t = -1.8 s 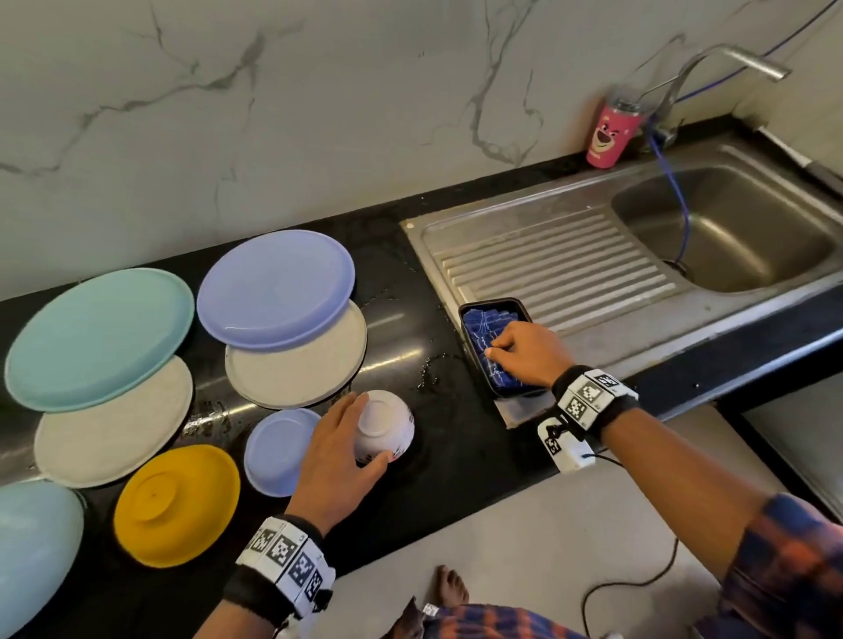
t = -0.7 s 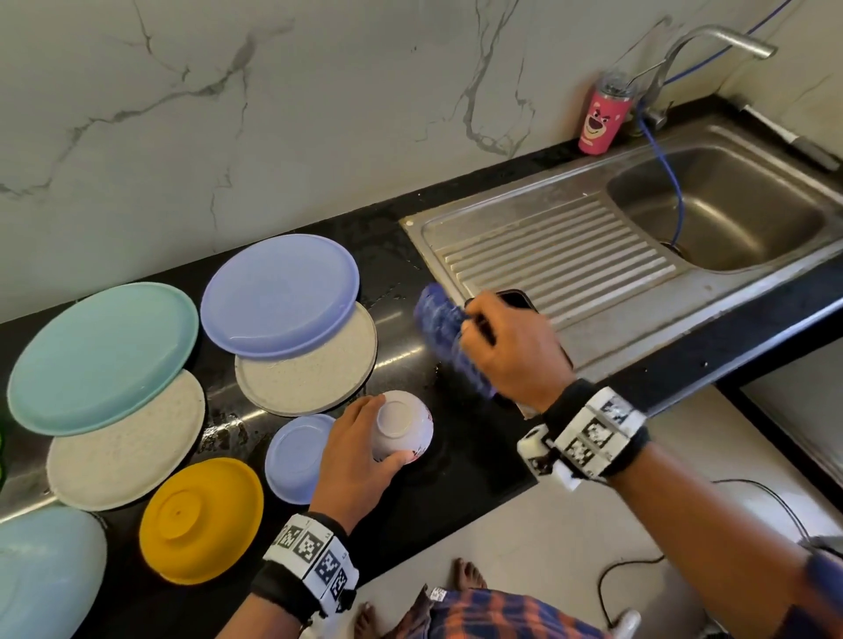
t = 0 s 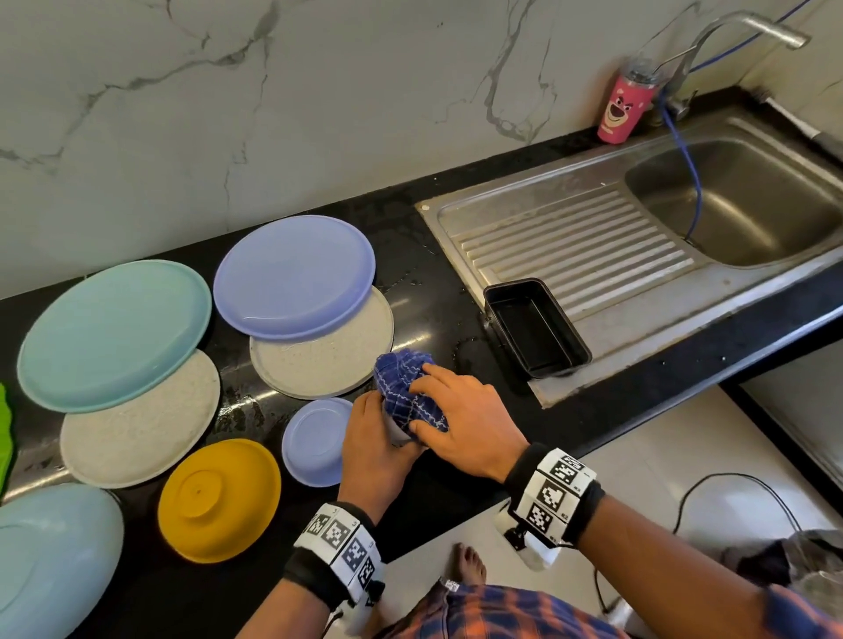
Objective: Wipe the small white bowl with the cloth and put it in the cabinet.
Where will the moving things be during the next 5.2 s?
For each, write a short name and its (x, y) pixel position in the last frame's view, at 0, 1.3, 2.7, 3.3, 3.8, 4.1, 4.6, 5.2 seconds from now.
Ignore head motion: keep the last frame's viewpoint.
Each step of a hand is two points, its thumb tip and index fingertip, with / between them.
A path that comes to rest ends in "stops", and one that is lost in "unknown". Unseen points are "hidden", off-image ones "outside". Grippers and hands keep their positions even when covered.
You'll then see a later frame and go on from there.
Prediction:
small white bowl: (398, 424) (400, 433) (416, 455) (418, 452) (417, 452) (415, 440) (437, 446) (427, 424)
blue checked cloth: (407, 385) (424, 398) (411, 407) (416, 409) (425, 410) (452, 439) (487, 423) (451, 412)
left hand: (426, 436)/(402, 398) (424, 451)/(388, 398) (437, 479)/(399, 424) (436, 481)/(401, 434) (433, 479)/(398, 442) (444, 465)/(400, 442) (427, 458)/(450, 424) (435, 427)/(429, 399)
right hand: (411, 424)/(410, 386) (429, 415)/(430, 382) (421, 412)/(424, 413) (428, 407)/(433, 415) (431, 414)/(433, 411) (452, 442)/(454, 438) (497, 411)/(492, 392) (455, 407)/(461, 412)

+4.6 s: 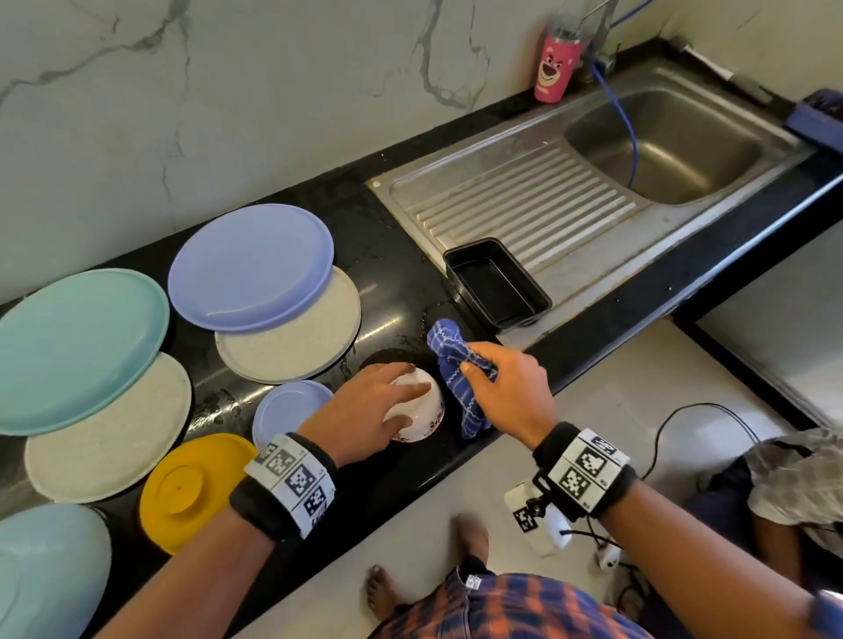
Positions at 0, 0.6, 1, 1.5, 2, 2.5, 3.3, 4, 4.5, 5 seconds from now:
small white bowl: (415, 404) (403, 387) (404, 384) (391, 366) (393, 380) (388, 378) (391, 378) (394, 378) (391, 374) (399, 384)
blue checked cloth: (460, 374) (425, 370) (424, 360) (409, 345) (427, 351) (415, 350) (404, 346) (410, 342) (422, 387) (410, 349)
left hand: (407, 417)/(426, 383) (411, 388)/(402, 364) (407, 387)/(395, 370) (410, 374)/(387, 395) (384, 398)/(405, 347) (401, 399)/(368, 345) (400, 400)/(372, 345) (400, 401)/(380, 350) (399, 395)/(380, 354) (402, 388)/(383, 368)
right hand: (467, 361)/(460, 346) (427, 365)/(434, 370) (429, 348)/(428, 352) (413, 339)/(404, 329) (427, 347)/(418, 333) (412, 373)/(398, 358) (393, 351)/(393, 338) (404, 343)/(403, 337) (416, 373)/(421, 376) (393, 338)/(388, 327)

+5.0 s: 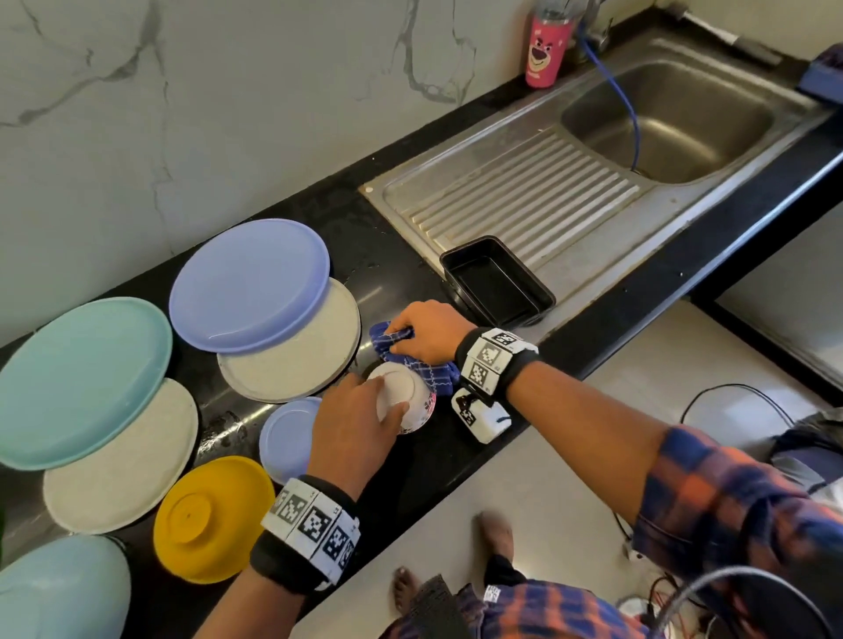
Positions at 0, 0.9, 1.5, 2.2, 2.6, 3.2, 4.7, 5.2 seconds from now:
small white bowl: (402, 397) (401, 394) (398, 387) (391, 380) (391, 372) (389, 369) (404, 369) (408, 374)
blue checked cloth: (412, 358) (423, 379) (427, 369) (421, 377) (410, 425) (428, 381) (478, 368) (490, 357)
left hand: (405, 401)/(385, 380) (397, 414)/(402, 387) (391, 383)/(388, 373) (395, 389)/(383, 362) (377, 396)/(381, 362) (387, 397)/(382, 350) (419, 406)/(397, 333) (434, 403)/(384, 351)
right hand: (394, 348)/(389, 337) (416, 364)/(425, 369) (412, 356)/(409, 341) (412, 355)/(408, 348) (395, 418)/(392, 407) (429, 366)/(418, 353) (473, 337)/(454, 321) (492, 327)/(476, 308)

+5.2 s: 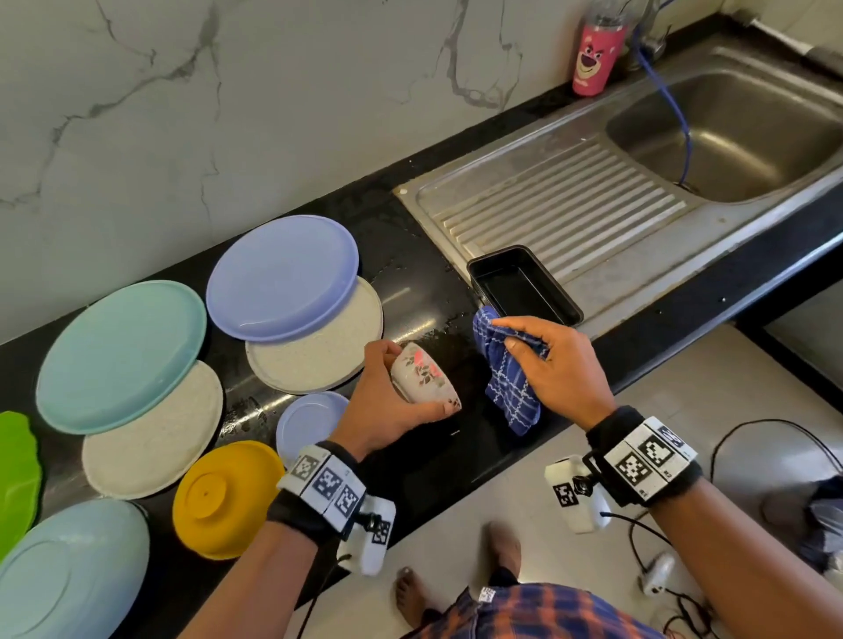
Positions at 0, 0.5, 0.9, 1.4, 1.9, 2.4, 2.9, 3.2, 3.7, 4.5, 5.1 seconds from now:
small white bowl: (424, 379) (425, 419) (414, 425) (396, 430) (395, 429) (390, 426) (403, 431) (414, 439) (409, 428) (399, 449) (424, 434)
blue checked cloth: (508, 370) (497, 384) (469, 404) (426, 423) (418, 406) (410, 398) (416, 399) (414, 403) (416, 412) (413, 436) (416, 417)
left hand: (448, 411)/(402, 354) (446, 462)/(399, 390) (438, 474)/(374, 396) (430, 463)/(387, 399) (430, 466)/(398, 403) (418, 462)/(392, 401) (435, 468)/(399, 398) (455, 474)/(400, 388) (450, 458)/(410, 392) (449, 466)/(401, 401) (451, 474)/(405, 401)
right hand: (512, 340)/(498, 318) (492, 356)/(475, 336) (458, 375)/(443, 354) (392, 412)/(401, 411) (414, 447)/(390, 453) (390, 431)/(382, 431) (403, 421)/(394, 418) (410, 444)/(394, 436) (405, 450)/(399, 426) (398, 407)/(397, 402) (431, 438)/(408, 431)

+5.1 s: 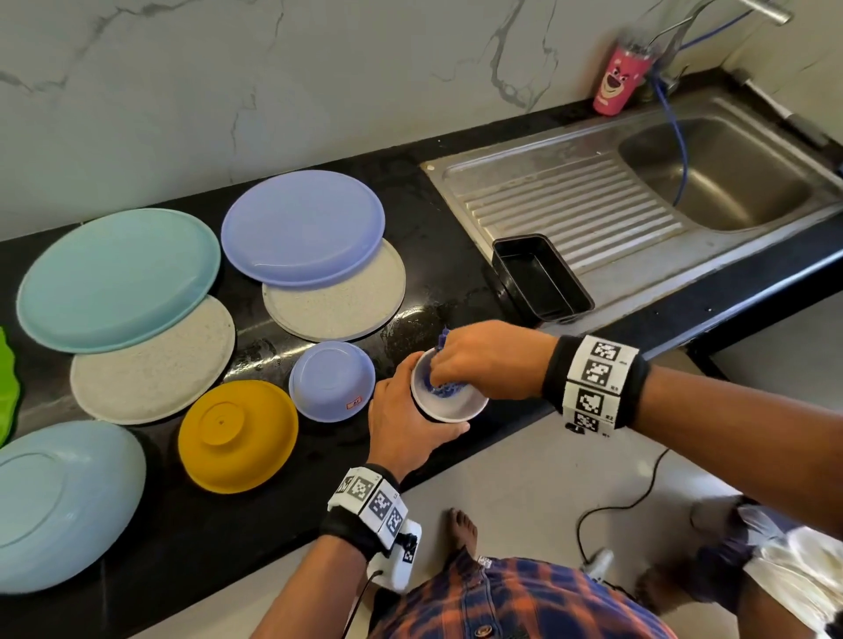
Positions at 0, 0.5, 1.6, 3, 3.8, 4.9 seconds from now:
small white bowl: (448, 389) (442, 387) (442, 385) (433, 390) (452, 380) (457, 348)
blue checked cloth: (445, 370) (464, 355) (457, 399) (450, 391) (442, 376) (531, 256)
left hand: (471, 428)/(432, 356) (481, 421)/(434, 345) (473, 423)/(442, 353) (469, 418)/(439, 352) (481, 413)/(435, 339) (471, 391)/(417, 324)
right hand: (459, 391)/(435, 383) (445, 401)/(431, 393) (447, 388)/(426, 386) (435, 370)/(428, 367) (440, 374)/(423, 369) (536, 264)/(520, 248)

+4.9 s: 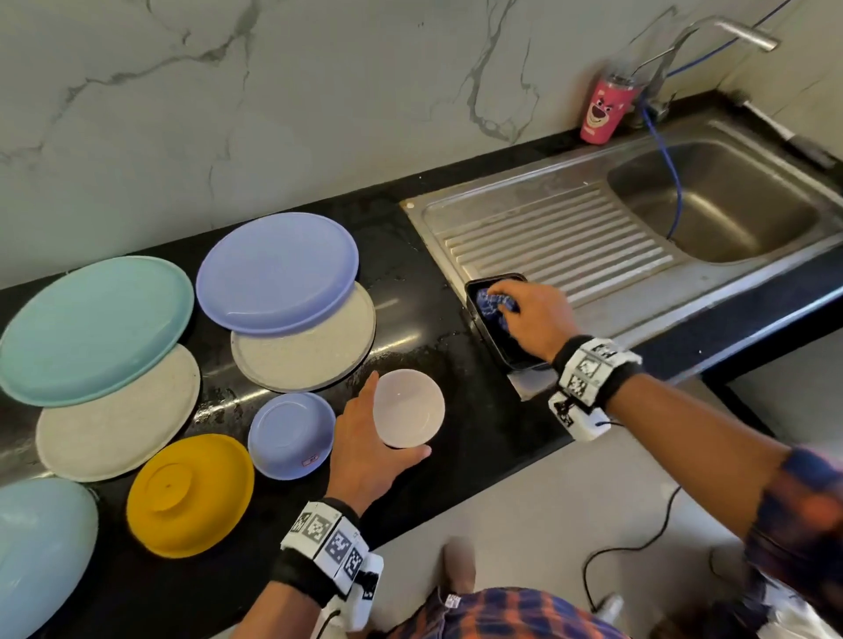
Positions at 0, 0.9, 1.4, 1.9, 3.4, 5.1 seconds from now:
blue checked cloth: (495, 304) (513, 337) stops
left hand: (432, 449)/(379, 375) (228, 341)/(202, 285) unknown
right hand: (505, 309)/(490, 293) (421, 172)/(412, 160) unknown

